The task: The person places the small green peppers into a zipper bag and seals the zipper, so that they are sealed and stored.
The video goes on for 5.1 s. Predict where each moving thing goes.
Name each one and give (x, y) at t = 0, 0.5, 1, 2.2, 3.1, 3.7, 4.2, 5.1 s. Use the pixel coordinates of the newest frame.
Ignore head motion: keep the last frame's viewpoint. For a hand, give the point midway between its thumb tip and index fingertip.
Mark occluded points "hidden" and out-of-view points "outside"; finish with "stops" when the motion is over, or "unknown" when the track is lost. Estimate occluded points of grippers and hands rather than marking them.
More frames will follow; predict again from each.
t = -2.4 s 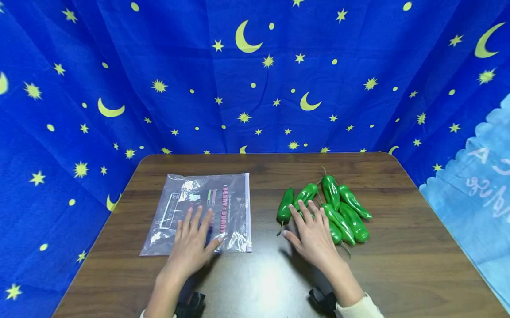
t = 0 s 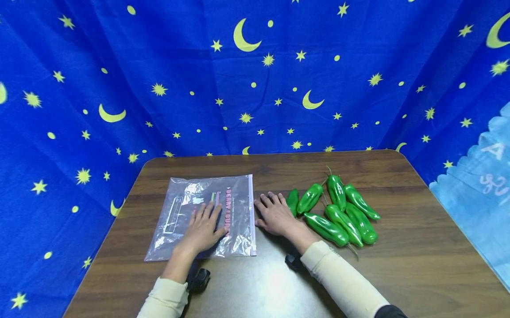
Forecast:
left hand: (222, 217) (222, 220) (221, 221) (231, 212) (246, 206) (240, 207) (230, 207) (227, 208)
right hand: (253, 211) (251, 213) (248, 214) (241, 215) (240, 216) stops

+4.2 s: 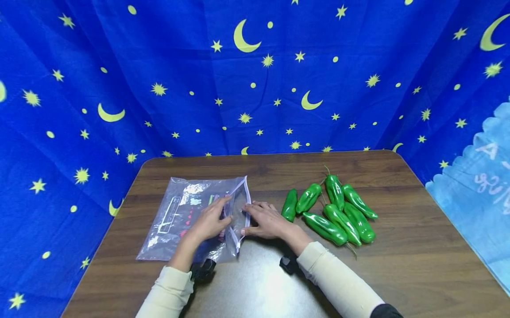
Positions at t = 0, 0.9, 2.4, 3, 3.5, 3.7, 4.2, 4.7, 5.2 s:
green pepper: (343, 223) (343, 223) (343, 223) (343, 223) (343, 223) (340, 221) (341, 222) (344, 222) (334, 217)
right hand: (240, 219) (240, 220) (326, 221) (346, 225) (351, 228) (350, 229) (349, 230) (353, 230) (343, 224)

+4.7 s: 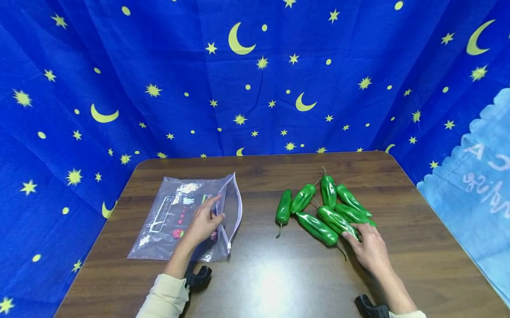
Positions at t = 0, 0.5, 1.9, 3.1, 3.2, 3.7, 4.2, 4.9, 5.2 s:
green pepper: (337, 221) (327, 215) (261, 218) (243, 216) (240, 216) (232, 213) (228, 211) stops
right hand: (347, 229) (337, 223) (269, 220) (251, 218) (248, 217) (238, 214) (231, 213) (234, 210) (250, 213)

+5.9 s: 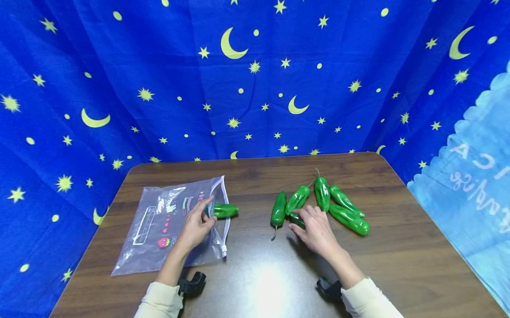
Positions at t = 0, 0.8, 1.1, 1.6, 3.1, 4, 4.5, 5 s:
green pepper: (300, 222) (300, 222) (311, 231) (315, 234) (266, 215) (268, 214) (255, 215) (252, 214)
right hand: (290, 220) (315, 231) (318, 234) (323, 236) (277, 215) (279, 215) (266, 215) (262, 214)

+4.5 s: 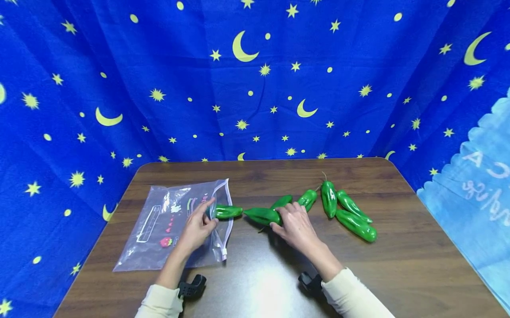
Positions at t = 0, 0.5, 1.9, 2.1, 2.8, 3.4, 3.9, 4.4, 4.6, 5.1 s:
green pepper: (227, 212) (225, 212) (188, 208) stops
green pepper: (263, 216) (259, 215) (232, 213) (230, 214) (225, 217) stops
right hand: (272, 218) (269, 216) (239, 214) (234, 216) (229, 220) (245, 223) (268, 228) (292, 222) (312, 221) (346, 222)

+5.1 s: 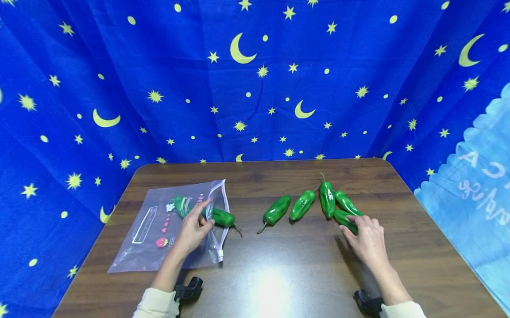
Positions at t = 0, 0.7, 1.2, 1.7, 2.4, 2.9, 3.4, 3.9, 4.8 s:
green pepper: (347, 220) (347, 220) (355, 224) (355, 226) (347, 222) (321, 219) (298, 222) (275, 221) (254, 227)
right hand: (344, 223) (359, 227) (361, 229) (362, 232) (354, 227) (329, 226) (306, 228) (282, 226) (261, 230)

